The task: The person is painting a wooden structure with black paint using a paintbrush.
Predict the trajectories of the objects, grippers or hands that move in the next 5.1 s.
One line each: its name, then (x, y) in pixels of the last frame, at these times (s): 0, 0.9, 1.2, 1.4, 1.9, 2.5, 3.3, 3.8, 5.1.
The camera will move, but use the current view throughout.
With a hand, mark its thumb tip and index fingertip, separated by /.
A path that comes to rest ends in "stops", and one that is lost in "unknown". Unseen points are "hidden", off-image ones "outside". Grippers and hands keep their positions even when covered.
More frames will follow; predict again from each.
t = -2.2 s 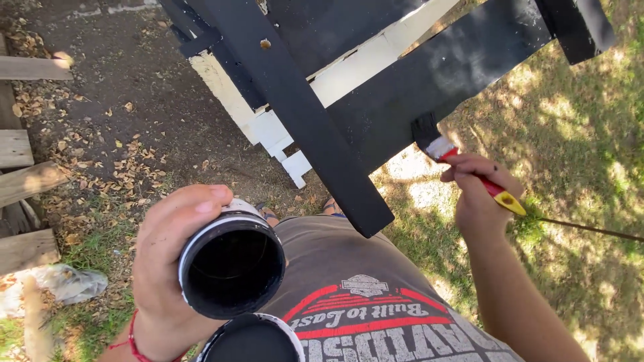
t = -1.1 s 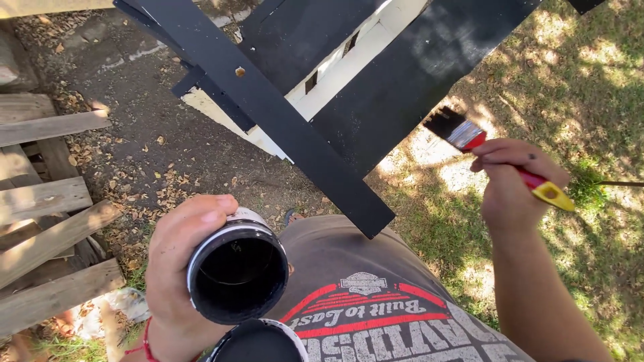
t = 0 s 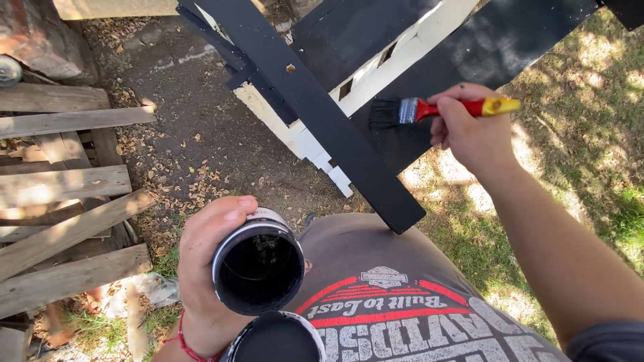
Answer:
red and yellow paintbrush: (441, 110) (437, 147) (454, 132) (418, 89) (445, 100) (420, 74) (445, 101) (452, 86) (493, 114)
black paint jar with hinged lid: (258, 264) (239, 266) (239, 262) (241, 265) (247, 266) (244, 274) (234, 278) (222, 278) (214, 278)
left hand: (305, 266)/(237, 214) (289, 268)/(216, 218) (290, 265)/(218, 215) (291, 266)/(220, 215) (293, 266)/(226, 216) (293, 274)/(223, 227) (280, 276)/(211, 232) (264, 275)/(195, 234) (259, 273)/(188, 234)
right hand: (439, 104)/(427, 110) (425, 140)/(423, 154) (444, 132)/(442, 144) (405, 91)/(406, 104) (441, 89)/(435, 99) (414, 65)/(413, 80) (454, 85)/(444, 95) (456, 81)/(449, 94) (497, 119)/(489, 113)

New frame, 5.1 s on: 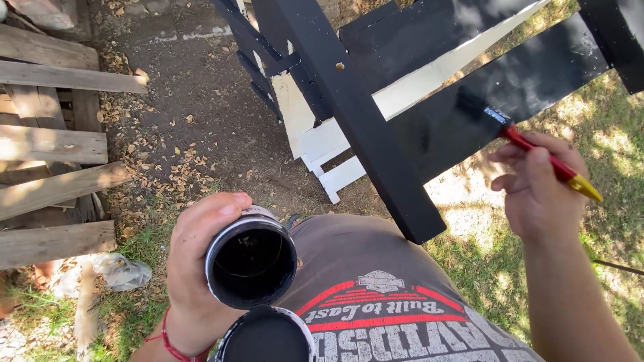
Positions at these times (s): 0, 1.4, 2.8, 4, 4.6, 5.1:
red and yellow paintbrush: (523, 141) (492, 183) (547, 91) (561, 80) outside outside
black paint jar with hinged lid: (252, 260) (275, 252) (302, 250) (286, 271) (363, 246) (449, 243)
left hand: (292, 262)/(235, 210) (326, 256)/(266, 197) (344, 247)/(291, 198) (334, 268)/(274, 217) (393, 282)/(374, 203) (466, 277)/(458, 201)
right hand: (526, 146)/(519, 140) (488, 185)/(480, 180) (564, 88)/(557, 87) (584, 70)/(576, 74) outside outside

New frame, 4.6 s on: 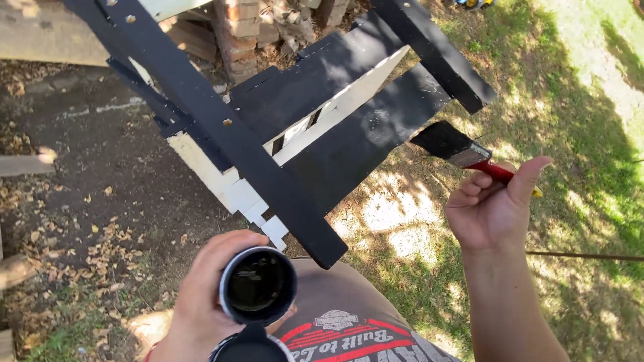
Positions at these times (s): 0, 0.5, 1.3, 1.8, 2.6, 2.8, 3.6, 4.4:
red and yellow paintbrush: (481, 164) (502, 173) (532, 127) (521, 153) (501, 206) (516, 166) (456, 71) (461, 61)
black paint jar with hinged lid: (258, 286) (339, 265) (478, 231) (464, 207) (461, 203) (444, 193) (404, 208) (388, 215)
left hand: (293, 315)/(261, 241) (360, 292)/(340, 225) (502, 247)/(465, 202) (470, 218)/(456, 179) (464, 210)/(455, 174) (455, 207)/(442, 164) (416, 222)/(395, 175) (403, 225)/(374, 181)
right hand: (543, 162)/(494, 176) (556, 172)/(525, 174) (543, 131)/(535, 126) unknown

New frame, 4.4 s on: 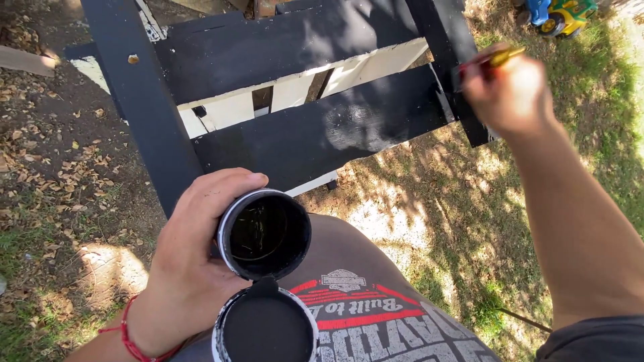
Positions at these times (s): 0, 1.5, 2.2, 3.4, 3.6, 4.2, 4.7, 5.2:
red and yellow paintbrush: (481, 68) (458, 43) (498, 108) (476, 71) (446, 83) (452, 141) (443, 162) (470, 151)
black paint jar with hinged lid: (264, 234) (256, 246) (239, 240) (237, 229) (238, 231) (236, 227) (237, 223) (231, 216)
left hand: (286, 253)/(259, 182) (292, 268)/(251, 193) (291, 260)/(232, 180) (277, 244)/(234, 168) (283, 249)/(232, 168) (291, 248)/(231, 165) (289, 243)/(234, 162) (281, 239)/(227, 156)
right hand: (470, 66)/(472, 69) (457, 53)/(457, 51) (484, 108)/(482, 119) (469, 58)/(476, 85) (449, 75)/(441, 89) (455, 129)/(453, 150) (447, 147)/(443, 165) (470, 141)/(467, 155)

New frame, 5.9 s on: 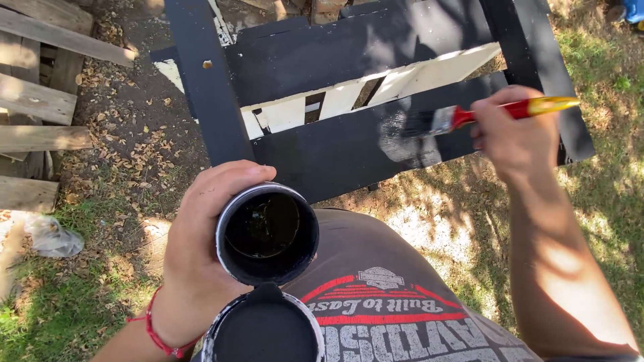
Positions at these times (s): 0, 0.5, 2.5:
red and yellow paintbrush: (481, 116) (461, 120) outside
black paint jar with hinged lid: (267, 235) (261, 232) (91, 127)
left hand: (298, 260)/(265, 178) (293, 246)/(257, 175) (97, 146)/(103, 99)
right hand: (477, 104)/(481, 109) (448, 115)/(448, 120) outside

